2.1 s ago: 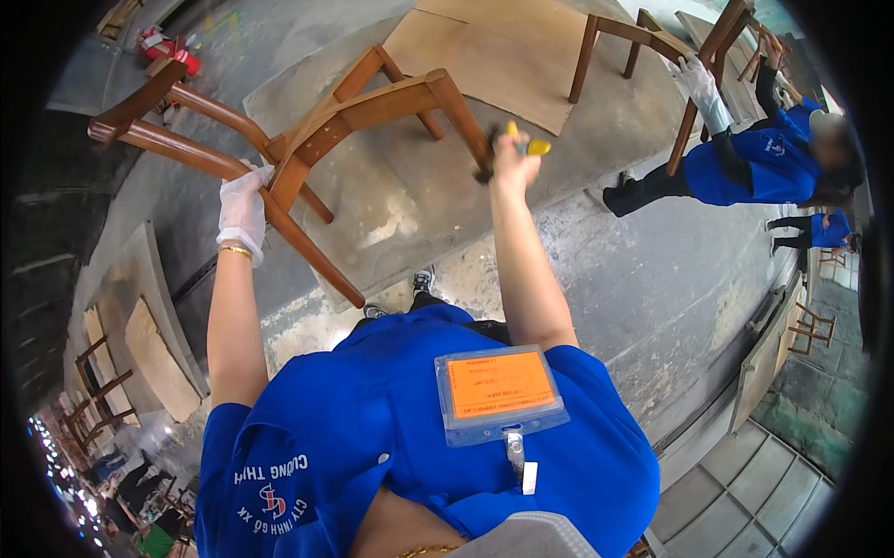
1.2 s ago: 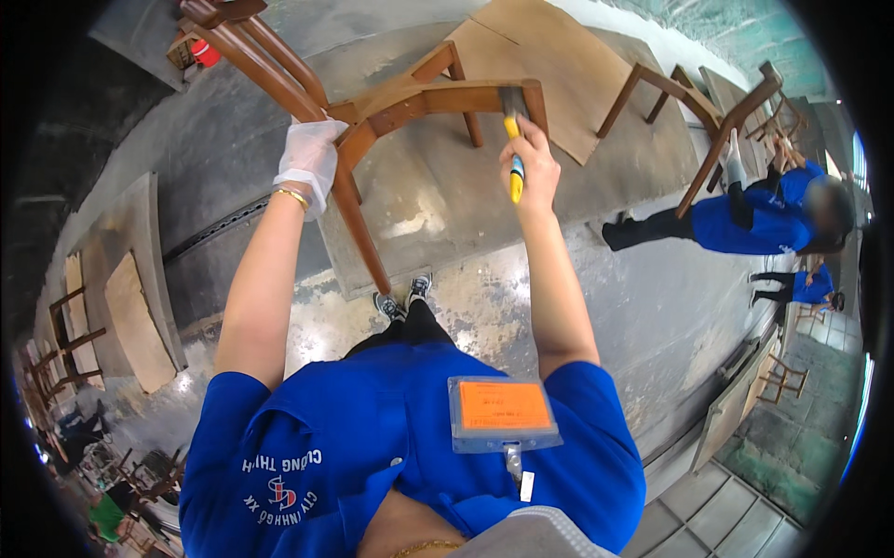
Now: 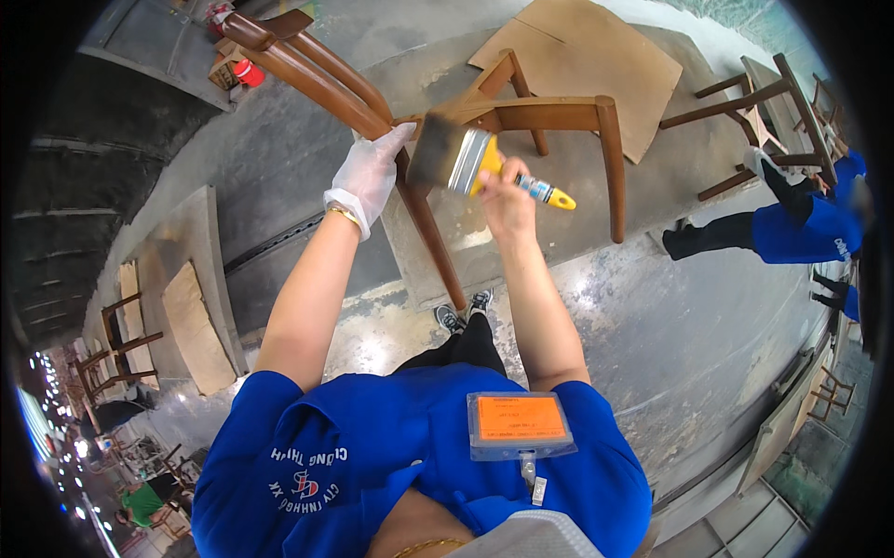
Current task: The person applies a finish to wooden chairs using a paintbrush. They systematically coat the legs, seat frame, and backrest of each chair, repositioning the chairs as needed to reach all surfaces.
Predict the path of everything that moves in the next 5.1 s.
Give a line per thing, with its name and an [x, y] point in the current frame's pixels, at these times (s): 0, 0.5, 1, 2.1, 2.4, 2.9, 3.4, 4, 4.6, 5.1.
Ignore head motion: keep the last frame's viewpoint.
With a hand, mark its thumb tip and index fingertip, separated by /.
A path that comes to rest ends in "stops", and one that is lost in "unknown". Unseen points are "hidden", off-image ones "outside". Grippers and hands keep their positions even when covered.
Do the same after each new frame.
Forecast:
brown wooden chair frame: [454, 114] [465, 117] [471, 121] [495, 118] [500, 113] [509, 111] [506, 113] [494, 113] [507, 111] [521, 102]
yellow-handled paintbrush: [486, 165] [493, 300] [481, 256] [502, 305] [505, 247] [537, 187] [620, 144] [643, 267] [649, 248] [702, 321]
left hand: [409, 130]/[413, 137] [394, 104]/[404, 120] [283, 93]/[370, 80] [384, 66]/[388, 65] [394, 61]/[398, 59] [413, 64]/[416, 63] [409, 61]/[411, 63] [406, 52]/[407, 60] [432, 58]/[429, 61] [451, 59]/[464, 63]
right hand: [484, 177]/[506, 185] [485, 283]/[498, 284] [476, 236]/[487, 242] [499, 289]/[503, 293] [493, 261]/[506, 270] [521, 195]/[524, 201] [601, 152]/[603, 157] [636, 250]/[644, 255] [653, 244]/[660, 246] [697, 318]/[707, 320]

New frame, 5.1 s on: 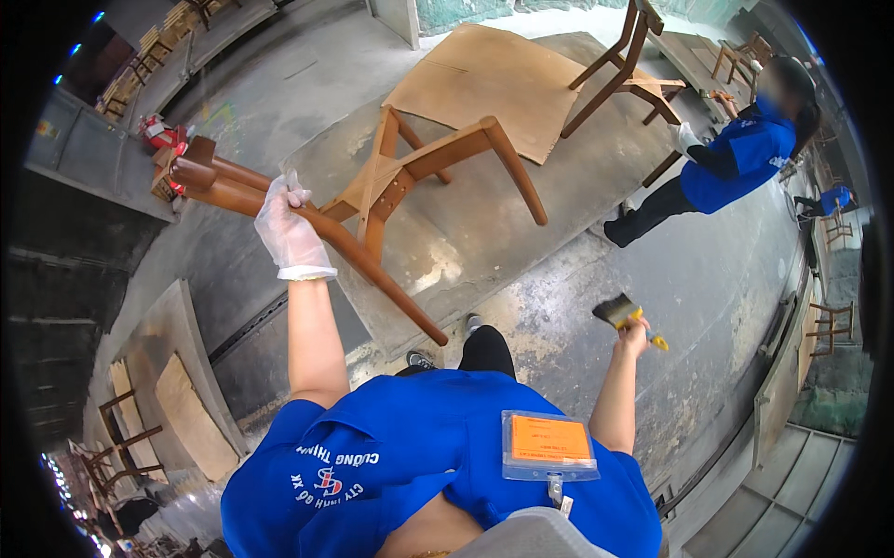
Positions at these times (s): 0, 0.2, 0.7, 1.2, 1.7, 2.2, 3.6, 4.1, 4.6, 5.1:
brown wooden chair frame: [377, 186] [382, 171] [448, 136] [470, 132] stops
yellow-handled paintbrush: [631, 319] [632, 339] [652, 238] [507, 183] [450, 217] [632, 134] [650, 111] [576, 127] [585, 161] [506, 179]
left hand: [285, 190]/[293, 191] [349, 181]/[340, 156] [538, 122]/[524, 124] [482, 234]/[471, 221] [371, 400]/[370, 405] [379, 364]/[377, 364] [384, 361]/[377, 363] [386, 392]/[382, 392] [358, 387]/[355, 389] [344, 404]/[343, 402]
right hand: [625, 318]/[637, 317] [633, 333]/[642, 333] [649, 238]/[659, 242] [516, 204]/[523, 200] [464, 228]/[470, 232] [633, 143]/[643, 150] [650, 116]/[658, 124] [560, 143]/[564, 152] [564, 165]/[567, 182] [507, 181]/[518, 185]

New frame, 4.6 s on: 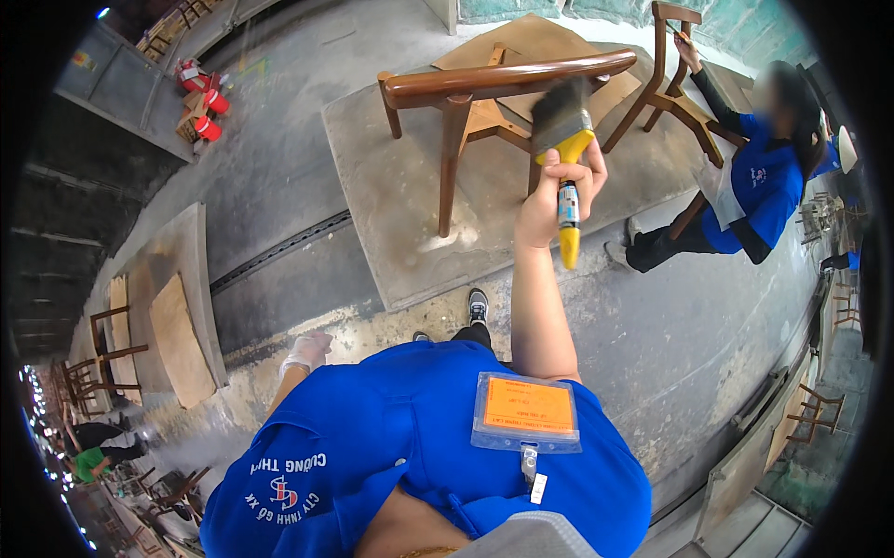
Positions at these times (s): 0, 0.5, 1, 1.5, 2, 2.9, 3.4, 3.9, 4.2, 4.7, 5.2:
brown wooden chair frame: [478, 114] [478, 114] [478, 114] [491, 92] [476, 83] [463, 61] [447, 53] [437, 53] [438, 53] [443, 47] [443, 47]
yellow-handled paintbrush: [567, 153] [503, 165] [522, 235] [601, 319] [584, 100] [576, 204] [544, 37] [521, 79] [535, 95] [518, 51] [519, 50]
left hand: [328, 339]/[327, 341] [314, 353]/[314, 351] [413, 234]/[396, 225] [477, 133]/[472, 139] [431, 97]/[430, 106] [408, 45]/[402, 56] [403, 31]/[391, 46] [404, 25]/[384, 40] [400, 26]/[383, 41] [398, 24]/[397, 41] [396, 31]/[404, 50]
right hand: [546, 154]/[544, 171] [503, 167]/[514, 174] [521, 233]/[530, 231] [602, 312]/[606, 308] [591, 115]/[602, 119] [572, 187]/[581, 188] [539, 51]/[542, 55] [530, 88]/[523, 85] [537, 103]/[530, 101] [531, 57]/[521, 57] [530, 61]/[528, 61]

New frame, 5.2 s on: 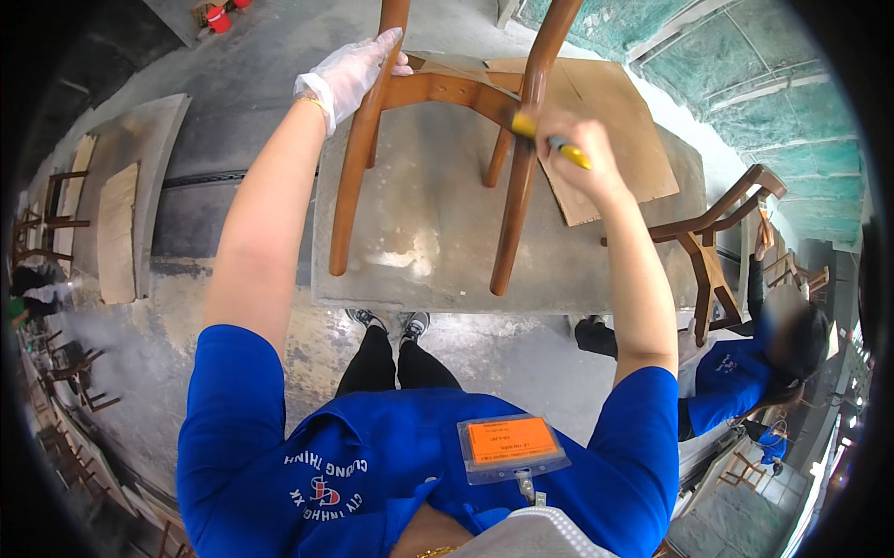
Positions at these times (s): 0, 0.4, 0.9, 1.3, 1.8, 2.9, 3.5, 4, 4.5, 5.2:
brown wooden chair frame: [444, 81] [437, 82] [437, 89] [443, 94] [441, 100] [430, 103] [442, 99] [449, 101] [451, 113] [463, 132]
yellow-handled paintbrush: [542, 135] [482, 122] [440, 120] [435, 143] [489, 162] [345, 298] [384, 111] [385, 219] [363, 230] [416, 277]
left hand: [396, 32]/[402, 57] [398, 39]/[407, 62] [397, 50]/[406, 75] [396, 59]/[405, 82] [378, 48]/[413, 80] [395, 12]/[425, 42] [358, 10]/[422, 57] [363, 17]/[430, 56] [428, 92]/[434, 102] [438, 115]/[440, 118]
right hand: [545, 156]/[541, 159] [477, 141]/[471, 135] [440, 144]/[433, 140] [417, 148]/[427, 154] [470, 158]/[465, 164] [352, 292]/[348, 293] [398, 134]/[387, 132] [389, 237]/[379, 227] [362, 260]/[361, 258] [415, 255]/[426, 254]

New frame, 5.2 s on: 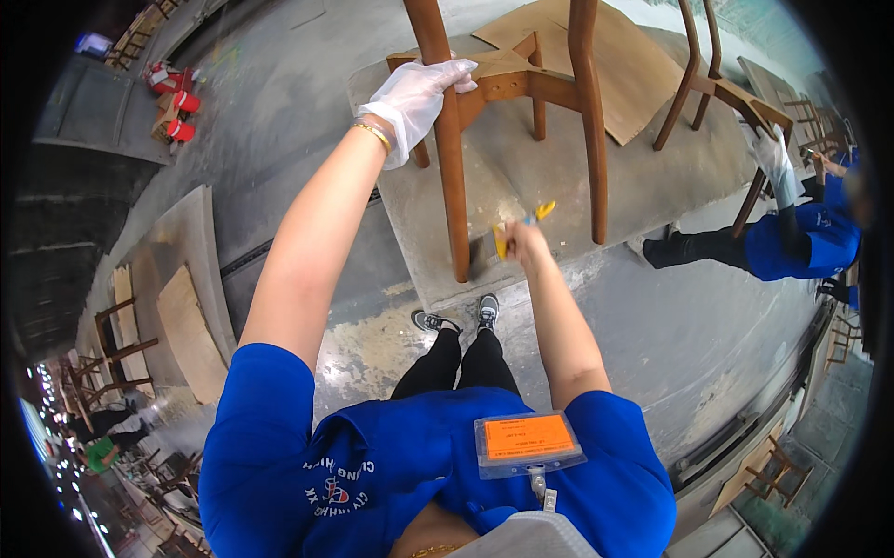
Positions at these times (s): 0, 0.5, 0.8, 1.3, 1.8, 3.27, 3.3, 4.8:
brown wooden chair frame: [496, 74] [504, 63] [505, 59] [495, 58] [504, 47] [533, 75] [535, 77] [572, 90]
yellow-handled paintbrush: [506, 239] [511, 266] [508, 224] [550, 76] [529, 73] [647, 195] [653, 208] [673, 162]
left hand: [469, 66]/[468, 74] [471, 45]/[473, 65] [475, 41]/[477, 54] [469, 43]/[472, 40] [472, 36]/[474, 40] [516, 47]/[509, 64] [517, 49]/[508, 66] [579, 159]/[574, 143]
right hand: [496, 219]/[506, 213] [503, 255]/[512, 250] [515, 222]/[525, 227] [533, 92]/[541, 96] [521, 78]/[537, 81] [643, 194]/[655, 204] [648, 209]/[659, 218] [669, 177]/[677, 185]

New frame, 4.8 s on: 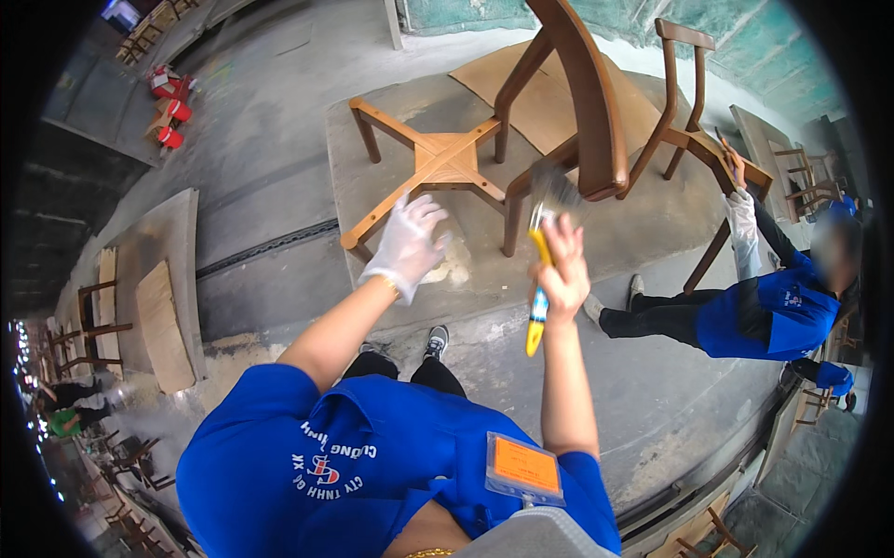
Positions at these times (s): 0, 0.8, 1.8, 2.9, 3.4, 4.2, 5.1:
brown wooden chair frame: [447, 158] [447, 159] [445, 125] [456, 117] [454, 108] [456, 105] [471, 97]
yellow-handled paintbrush: [545, 244] [546, 297] [550, 252] [542, 151] [502, 142] [434, 153] [424, 295]
left hand: [445, 234]/[441, 216] [369, 241]/[361, 232] [356, 168]/[349, 146] [371, 152]/[363, 134] [377, 142]/[370, 126] [373, 120]/[376, 128] [387, 87]/[411, 107]
right hand: [536, 261]/[542, 272] [540, 286]/[545, 289] [547, 242]/[548, 251] [525, 151]/[525, 160] [492, 158]/[492, 155] [434, 168]/[445, 174] [423, 300]/[428, 300]

